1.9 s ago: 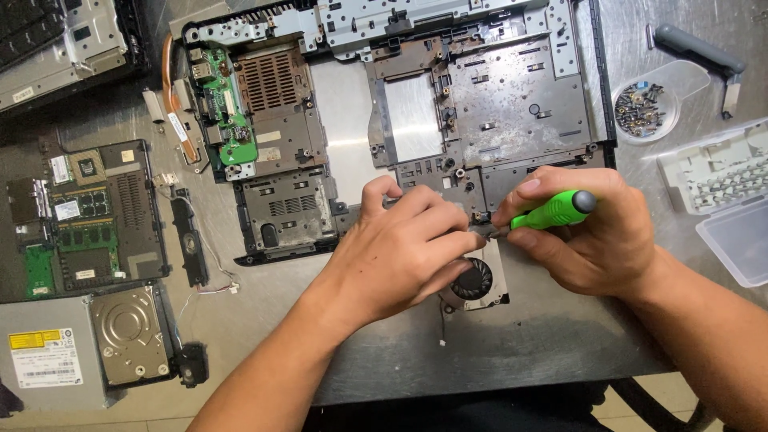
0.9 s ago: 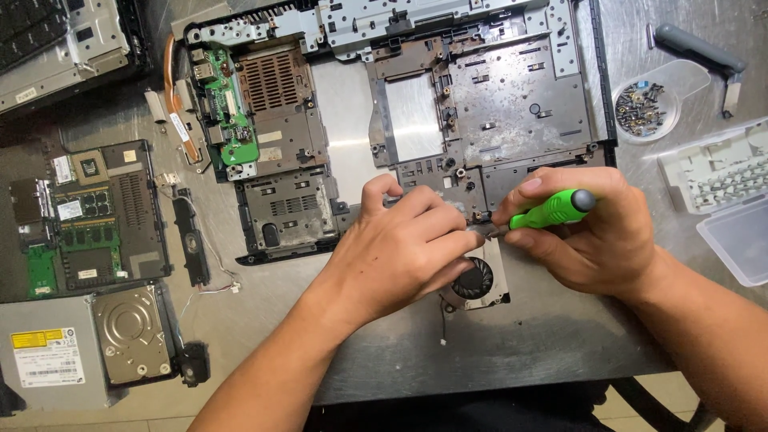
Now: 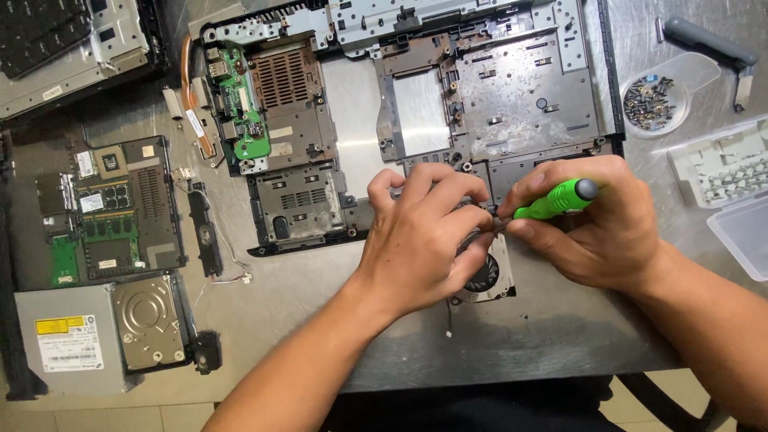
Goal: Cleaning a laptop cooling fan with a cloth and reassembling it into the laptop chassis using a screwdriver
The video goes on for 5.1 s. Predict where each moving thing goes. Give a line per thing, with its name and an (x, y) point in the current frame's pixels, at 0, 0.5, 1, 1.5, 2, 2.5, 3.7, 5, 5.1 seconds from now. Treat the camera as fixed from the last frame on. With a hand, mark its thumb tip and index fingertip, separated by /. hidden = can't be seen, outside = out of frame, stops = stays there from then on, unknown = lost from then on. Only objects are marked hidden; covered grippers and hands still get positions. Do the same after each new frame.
green-handled screwdriver: (547, 205) (571, 204) (566, 211) (553, 216) (551, 219) (544, 236) (544, 210) (536, 227) (540, 234)
right hand: (513, 226)/(544, 184) (532, 220)/(570, 183) (531, 231)/(564, 187) (515, 233)/(542, 194) (513, 235)/(537, 199) (501, 253)/(524, 220) (507, 237)/(536, 196) (571, 245)/(566, 229) (556, 259)/(572, 236)

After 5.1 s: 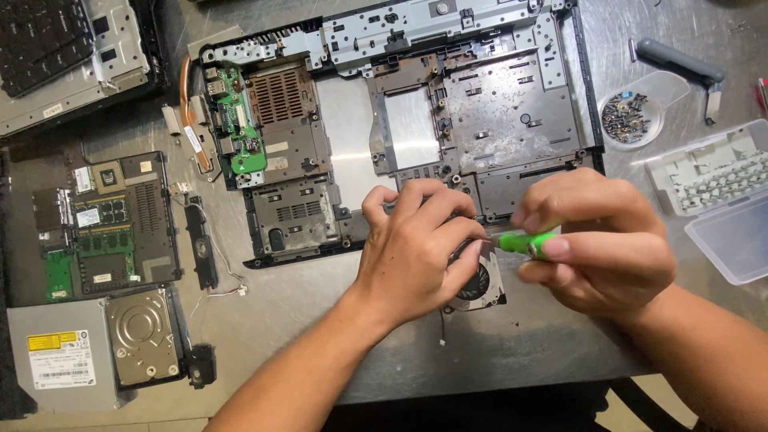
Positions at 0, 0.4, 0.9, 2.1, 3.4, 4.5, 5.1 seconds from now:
left hand: (477, 244)/(474, 241) (473, 252)/(470, 239) (474, 252)/(471, 240) (474, 245)/(465, 232) (480, 277)/(471, 243) stops
right hand: (538, 267)/(551, 245) (544, 258)/(559, 240) (560, 247)/(564, 228) (563, 258)/(575, 233) (548, 255)/(568, 224) (550, 267)/(550, 239) (529, 266)/(572, 241)

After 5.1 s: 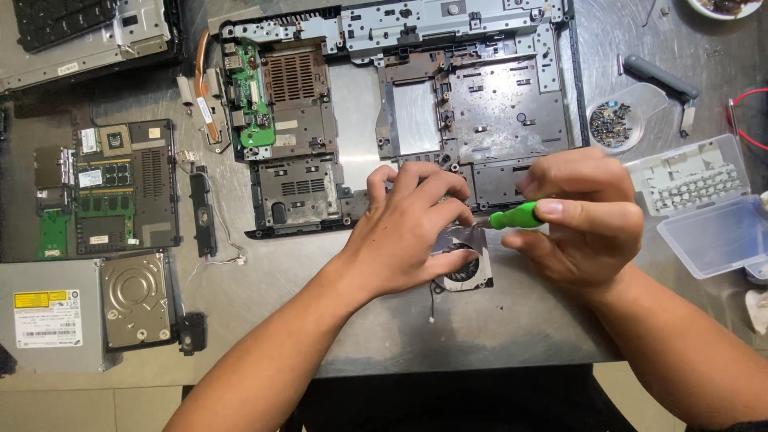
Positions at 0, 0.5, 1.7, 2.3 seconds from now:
right hand: (517, 235)/(556, 210) (534, 225)/(549, 206) (541, 229)/(548, 206) (494, 226)/(526, 203)

